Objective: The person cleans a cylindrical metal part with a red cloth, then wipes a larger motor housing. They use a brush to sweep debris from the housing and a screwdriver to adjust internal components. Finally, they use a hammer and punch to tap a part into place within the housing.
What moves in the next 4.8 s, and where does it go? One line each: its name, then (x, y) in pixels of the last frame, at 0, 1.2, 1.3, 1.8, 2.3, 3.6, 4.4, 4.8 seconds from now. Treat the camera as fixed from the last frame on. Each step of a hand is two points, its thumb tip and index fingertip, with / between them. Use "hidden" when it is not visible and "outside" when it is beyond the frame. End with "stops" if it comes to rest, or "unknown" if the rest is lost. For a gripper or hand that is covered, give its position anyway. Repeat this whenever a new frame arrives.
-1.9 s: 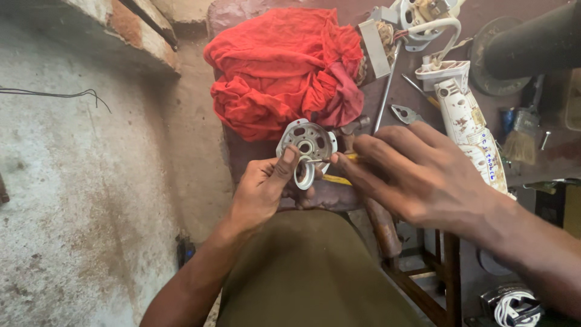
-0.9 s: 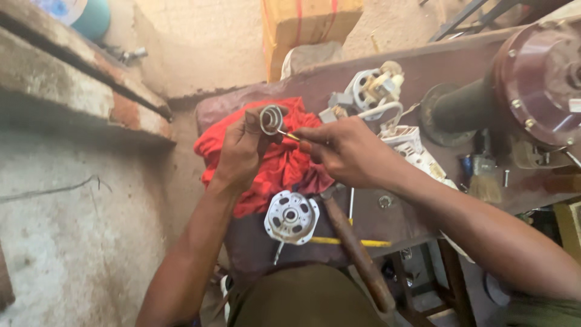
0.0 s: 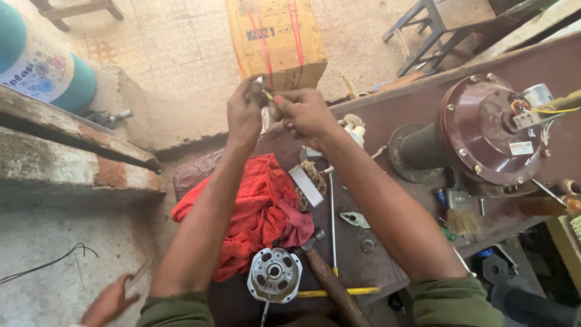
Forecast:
small round metal cap: (259, 86) (279, 91) (283, 93) (281, 89) (279, 90) (273, 93) stops
small yellow-handled screwdriver: (271, 97) hidden hidden (298, 82) (297, 90) (297, 102) (285, 91) (287, 90)
left hand: (257, 79)/(264, 74) (268, 70)/(286, 91) (272, 71)/(288, 96) (270, 69)/(288, 86) (260, 74)/(290, 86) (261, 79)/(285, 87) (259, 74)/(279, 93) (261, 76)/(281, 96)
right hand: (274, 97)/(265, 99) (302, 83)/(301, 75) (307, 86)/(306, 77) (319, 84)/(304, 75) (306, 99)/(298, 92) (296, 109)/(294, 95) (304, 99)/(287, 87) (301, 89)/(290, 75)

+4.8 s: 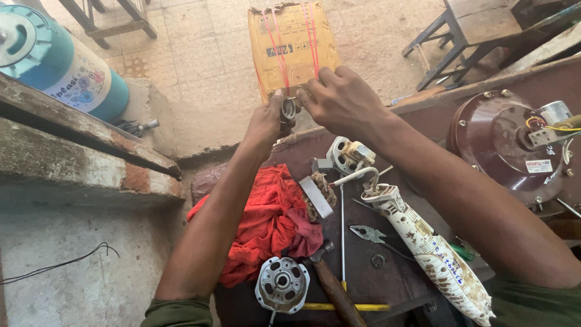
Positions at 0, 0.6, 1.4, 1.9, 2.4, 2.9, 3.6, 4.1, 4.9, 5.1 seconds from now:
small round metal cap: (289, 109) (288, 109) (293, 124) (288, 118) (287, 118) (291, 148) (289, 165) (292, 173) (293, 209) (293, 214)
small yellow-handled screwdriver: (301, 105) (303, 103) (303, 107) (304, 110) (310, 109) (319, 152) (317, 171) (320, 171) (323, 198) (322, 203)
left hand: (278, 90)/(296, 110) (277, 93)/(297, 111) (283, 108)/(298, 126) (279, 102)/(291, 124) (270, 106)/(292, 117) (268, 138)/(305, 139) (272, 143)/(297, 166) (280, 146)/(282, 175) (287, 178)/(277, 211) (288, 185)/(276, 217)
right hand: (315, 103)/(305, 90) (325, 107)/(306, 99) (312, 113)/(308, 107) (327, 115)/(308, 104) (326, 118)/(316, 106) (321, 160)/(311, 145) (328, 177)/(314, 168) (326, 175)/(312, 172) (335, 207)/(321, 192) (333, 211)/(322, 198)

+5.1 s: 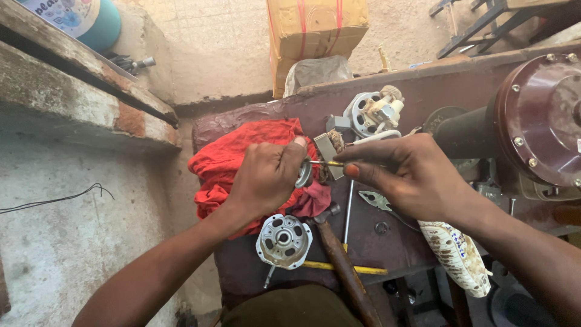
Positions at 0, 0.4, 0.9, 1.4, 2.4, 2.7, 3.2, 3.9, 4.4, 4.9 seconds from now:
small round metal cap: (303, 173) (293, 154) hidden hidden (299, 93) (300, 94) (299, 93) (303, 112) (268, 91) (279, 71)
small yellow-handled screwdriver: (338, 163) (333, 148) (338, 78) (347, 67) (329, 83) (326, 87) (331, 86) (335, 97) (333, 83) (332, 95)
left hand: (301, 140)/(284, 174) (282, 123)/(292, 166) (313, 110)/(322, 75) (308, 83)/(306, 45) (290, 76)/(307, 96) (290, 79)/(306, 99) (281, 68)/(311, 101) (298, 91)/(304, 124) (259, 73)/(277, 96) (308, 97)/(306, 87)
right hand: (349, 173)/(337, 158) (349, 158)/(335, 148) (341, 83)/(335, 69) (353, 69)/(342, 67) (344, 92)/(329, 80) (346, 101)/(328, 88) (353, 100)/(330, 88) (357, 99)/(328, 97) (356, 91)/(330, 81) (339, 106)/(332, 88)

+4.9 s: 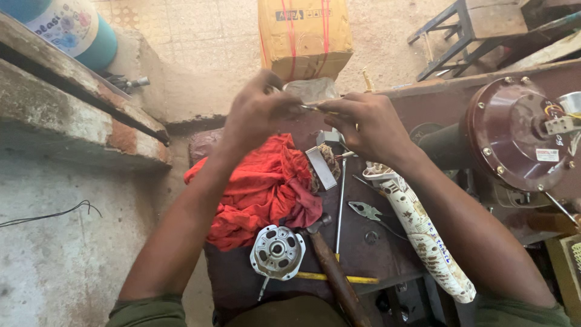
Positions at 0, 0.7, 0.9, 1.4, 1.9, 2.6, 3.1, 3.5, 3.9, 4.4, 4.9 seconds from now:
small round metal cap: (271, 90) (269, 99) (235, 94) (261, 123) (231, 140) (196, 162) (200, 228) (241, 233) (235, 250) (299, 204) (292, 225)
small yellow-handled screwdriver: (322, 110) (327, 120) (332, 128) (319, 161) (322, 172) (351, 211) (350, 239) stops
red cloth: (259, 189) (259, 189) (259, 189) (259, 189) (259, 189) (259, 189) (250, 186) (224, 221) (218, 218) (225, 219) (208, 233)
left hand: (299, 114)/(297, 105) (289, 103)/(291, 103) (260, 82)/(258, 92) (284, 115)/(282, 115) (248, 91)/(252, 128) (190, 139)/(207, 140) (173, 221)/(207, 205) (224, 231)/(247, 214) (231, 254)/(245, 231) (255, 242)/(233, 212) (236, 243)/(232, 210)
right hand: (328, 122)/(321, 106) (334, 130)/(330, 114) (338, 133)/(333, 117) (333, 153)/(320, 148) (338, 157)/(322, 159) (357, 209)/(356, 194) (313, 209)/(320, 208) (290, 238)/(289, 229) (248, 258)/(247, 242) (286, 208)/(284, 193) (293, 222)/(294, 210)

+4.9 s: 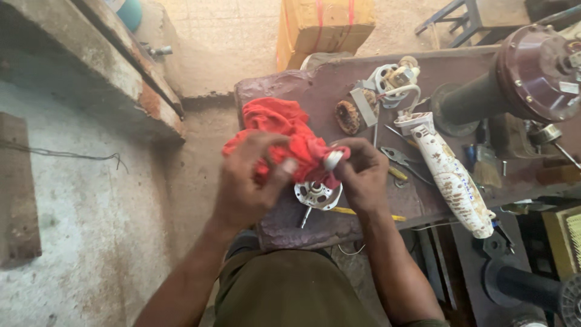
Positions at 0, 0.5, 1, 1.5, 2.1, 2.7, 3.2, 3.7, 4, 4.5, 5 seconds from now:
small round metal cap: (333, 160) (313, 160) (289, 159) (291, 175) (307, 184) (282, 177) (293, 190) (305, 211) (307, 209) (308, 217) (311, 224)
red cloth: (280, 138) (271, 139) (291, 141) (278, 143) (277, 146) (294, 159) (286, 153) (282, 155) (279, 158) (279, 160) (279, 163)
left hand: (287, 169)/(283, 141) (321, 184)/(335, 161) (290, 173)/(293, 137) (291, 182)/(299, 162) (298, 192)/(309, 165) (273, 194)/(281, 155) (277, 191)/(298, 183) (301, 207)/(308, 195) (311, 214)/(306, 188) (299, 207)/(310, 215) (303, 208)/(313, 224)
right hand: (334, 157)/(335, 146) (329, 164)/(321, 154) (343, 158)/(350, 138) (310, 196)/(298, 172) (320, 201)/(304, 186) (352, 183)/(341, 164) (335, 206)/(339, 187) (314, 206)/(319, 185) (313, 211)/(320, 194) (328, 220)/(315, 208) (323, 228)/(320, 211)

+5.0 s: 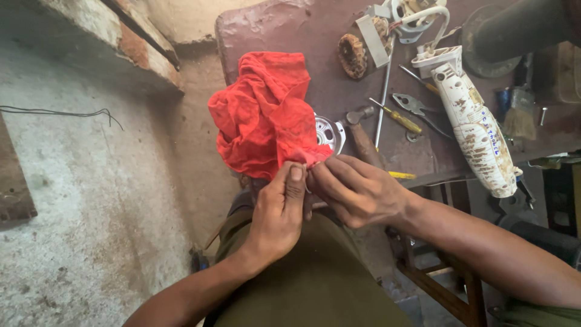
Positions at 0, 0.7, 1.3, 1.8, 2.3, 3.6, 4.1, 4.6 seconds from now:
small round metal cap: (307, 184) (310, 142) (262, 156) (221, 113) hidden (320, 141) (326, 141) (326, 141)
red cloth: (266, 116) (263, 102) (266, 101) (272, 66) (276, 40) (300, 47) (302, 41) (307, 79)
round silver motor housing with shaft: (326, 136) (326, 136) (326, 136) (326, 136) (318, 141) (280, 143) (290, 143) (192, 173)
left hand: (296, 168)/(309, 184) (319, 150)/(304, 115) (253, 177)/(268, 131) (233, 135)/(212, 92) (304, 131)/(292, 119) (336, 166)/(337, 134) (290, 166)/(277, 117) (189, 209)/(167, 132)
right hand: (320, 189)/(316, 171) (326, 152)/(295, 134) (336, 109)/(344, 57) unknown

